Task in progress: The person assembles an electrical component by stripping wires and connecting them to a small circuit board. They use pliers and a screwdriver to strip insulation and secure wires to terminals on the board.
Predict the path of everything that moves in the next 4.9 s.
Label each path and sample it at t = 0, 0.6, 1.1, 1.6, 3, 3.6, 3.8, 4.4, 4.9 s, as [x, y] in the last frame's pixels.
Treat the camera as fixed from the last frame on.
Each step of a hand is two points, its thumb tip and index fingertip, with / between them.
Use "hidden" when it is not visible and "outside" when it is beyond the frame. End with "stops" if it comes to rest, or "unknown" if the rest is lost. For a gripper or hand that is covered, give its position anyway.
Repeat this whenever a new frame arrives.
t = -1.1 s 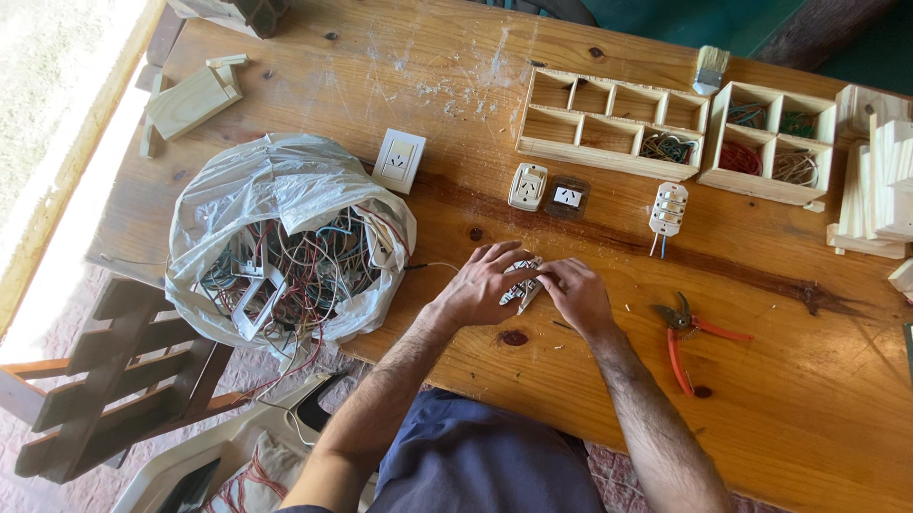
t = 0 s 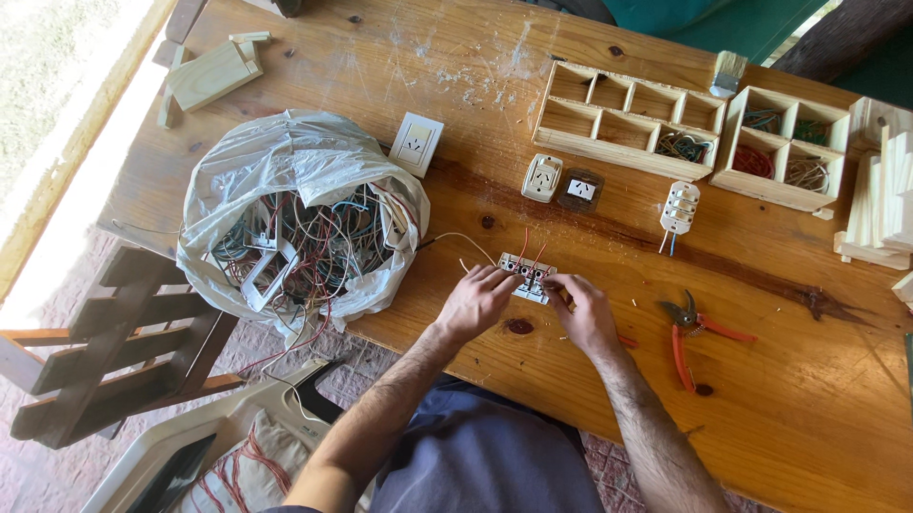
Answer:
short thin white wire: [464, 265] [468, 265] [463, 261] [468, 253] [457, 281] [466, 282] [468, 279] [460, 309] [459, 297]
left hand: [512, 287]/[523, 280] [527, 284]/[533, 281] [518, 279]/[518, 282] [526, 283]/[516, 285] [530, 301]/[526, 291] [531, 294]/[524, 294] [530, 293]/[526, 291] [529, 295]/[528, 303] [526, 297]/[526, 293]

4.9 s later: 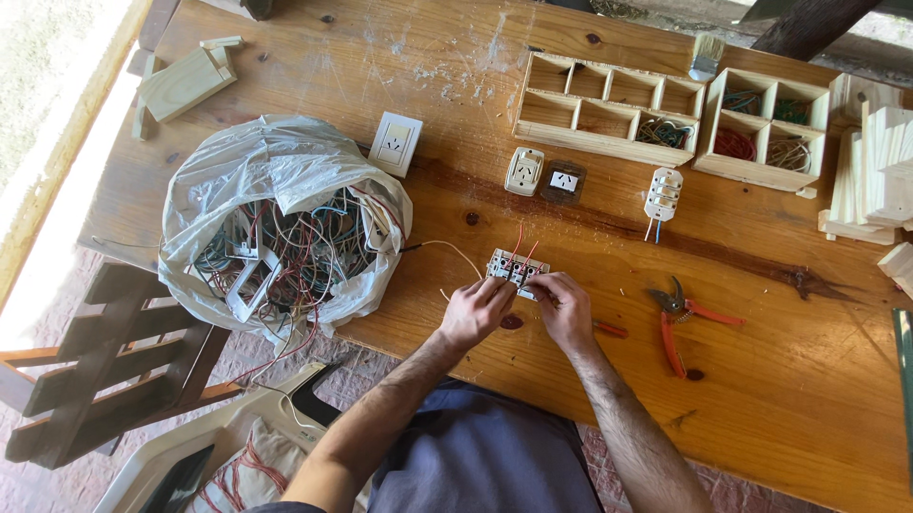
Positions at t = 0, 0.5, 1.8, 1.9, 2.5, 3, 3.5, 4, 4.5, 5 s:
short thin white wire: [445, 296] [446, 291] [445, 294] [445, 291] [492, 315] [433, 308] stops

